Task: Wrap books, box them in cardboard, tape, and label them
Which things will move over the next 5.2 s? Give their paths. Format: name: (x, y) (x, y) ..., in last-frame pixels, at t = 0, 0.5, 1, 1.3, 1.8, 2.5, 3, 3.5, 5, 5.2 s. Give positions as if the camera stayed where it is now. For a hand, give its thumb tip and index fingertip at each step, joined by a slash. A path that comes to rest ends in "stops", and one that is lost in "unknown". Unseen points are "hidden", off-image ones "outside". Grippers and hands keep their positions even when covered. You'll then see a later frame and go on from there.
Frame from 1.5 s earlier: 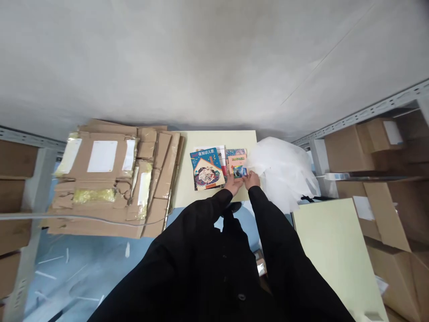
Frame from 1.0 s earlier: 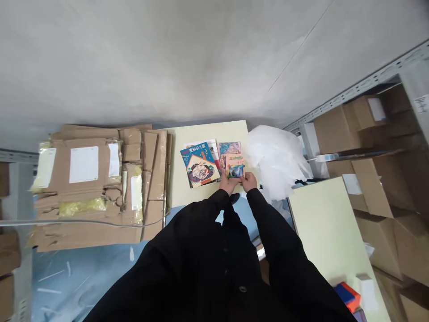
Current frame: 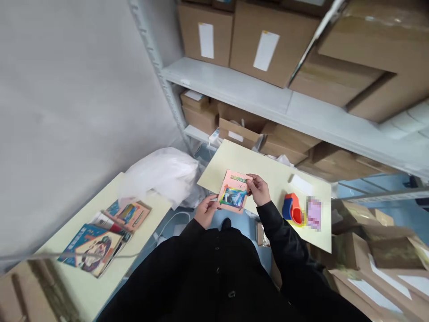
small pink picture book: (234, 191) (271, 184) (263, 170) (258, 160) (264, 158) (271, 168) (270, 178) (258, 169) (228, 149) (228, 149)
left hand: (219, 203)/(219, 198) (251, 192)/(245, 189) (249, 184)/(250, 183) (244, 170)/(242, 171) (246, 165)/(243, 167) (253, 174)/(248, 177) (260, 182)/(260, 187) (248, 174)/(245, 174) (222, 156)/(223, 151) (220, 157)/(222, 150)
right hand: (247, 181)/(246, 178) (283, 176)/(279, 173) (280, 166)/(279, 167) (277, 164)/(275, 163) (281, 155)/(279, 158) (288, 164)/(282, 163) (280, 166)/(275, 163) (268, 162)/(269, 165) (231, 159)/(233, 154) (231, 160)/(231, 154)

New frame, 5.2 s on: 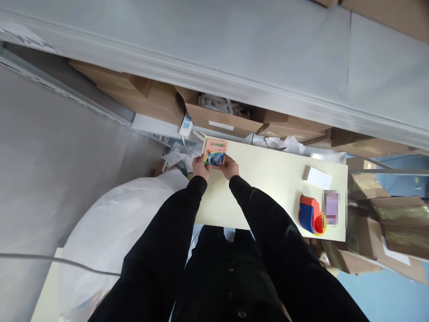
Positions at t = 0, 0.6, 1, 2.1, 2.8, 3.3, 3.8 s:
red and blue tape dispenser: (312, 216) (312, 216) (312, 216) (312, 216) (309, 209) (310, 205) (315, 206)
left hand: (207, 167)/(207, 156) (207, 167)/(207, 157) (209, 173)/(202, 160) (296, 225)/(288, 212) (307, 223)/(301, 204) (306, 226)/(293, 203) (235, 231)/(228, 220)
right hand: (224, 167)/(221, 156) (221, 169)/(225, 154) (221, 181)/(227, 159) (322, 223)/(331, 217) (313, 217)/(316, 212) (310, 215)/(318, 207) (292, 213)/(296, 197)

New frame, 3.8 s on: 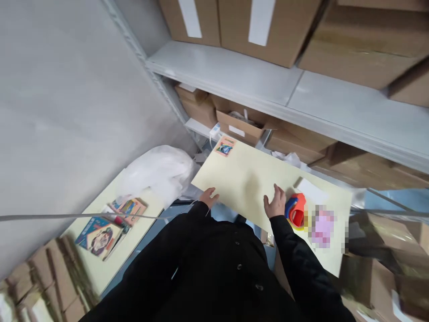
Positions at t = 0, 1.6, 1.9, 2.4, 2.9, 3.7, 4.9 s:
small pink picture book: (225, 146) (225, 146) (225, 146) (225, 146) (225, 146) (225, 149) (251, 193)
translucent white foam sheet: hidden (235, 181) (238, 188) (240, 189) (237, 187) (237, 187) (238, 191)
left hand: (217, 197)/(216, 190) (206, 173)/(209, 169) (213, 167)/(214, 168) (219, 170)/(213, 162) (219, 195)/(221, 177) (216, 154)/(218, 151) (241, 209)/(245, 198)
right hand: (265, 197)/(272, 185) (264, 185)/(264, 189) (272, 204)/(271, 197) (263, 204)/(268, 203) (251, 210)/(256, 195) (224, 152)/(226, 152) (253, 207)/(266, 202)

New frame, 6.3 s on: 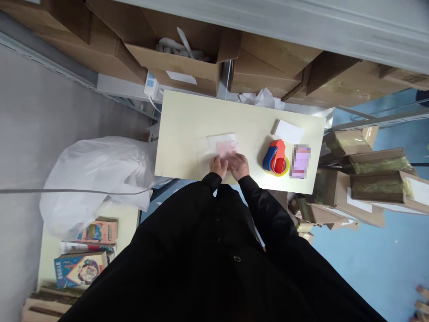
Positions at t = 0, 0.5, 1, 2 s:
small pink picture book: (227, 152) (228, 152) (217, 148) (175, 107)
translucent white foam sheet: (221, 152) (226, 152) (217, 149) (175, 103)
left hand: (227, 161)/(220, 156) (229, 154)/(230, 159) (212, 159)/(210, 155) (171, 137)/(167, 131)
right hand: (232, 166)/(230, 157) (228, 162)/(234, 156) (220, 163)/(227, 154) (190, 143)/(194, 130)

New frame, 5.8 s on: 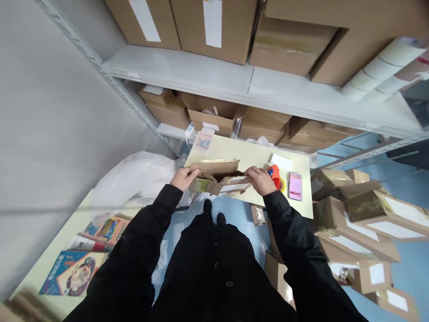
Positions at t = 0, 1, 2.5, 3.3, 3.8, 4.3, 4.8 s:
cardboard box with white labels: (220, 177) (231, 160) (234, 168) stops
right hand: (247, 177)/(244, 177) (248, 173)/(250, 165) (245, 175)/(248, 165) (246, 168)/(247, 161) (248, 168)/(252, 159) (256, 168)/(261, 164) (274, 176)/(277, 172)

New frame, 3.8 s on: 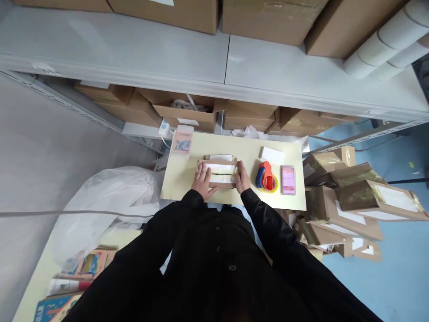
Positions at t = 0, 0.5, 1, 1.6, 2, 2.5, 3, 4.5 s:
red and blue tape dispenser: (267, 177) (267, 177) (264, 170) (226, 176) (226, 177) (226, 178) (227, 178) (244, 181)
cardboard box with white labels: (220, 172) (220, 171) (220, 175) (214, 185) (210, 188) stops
left hand: (218, 188)/(211, 168) (217, 188)/(215, 170) (216, 193)/(214, 175) (209, 189)/(206, 173) (209, 171)/(210, 174) (209, 173)/(208, 176) (208, 170)/(210, 174) (198, 179)/(193, 170)
right hand: (237, 173)/(240, 161) (246, 173)/(251, 165) (266, 178)/(270, 171) (230, 168)/(232, 173) (231, 169)/(233, 174) (231, 170)/(233, 174) (233, 170)/(234, 173) (248, 173)/(249, 177)

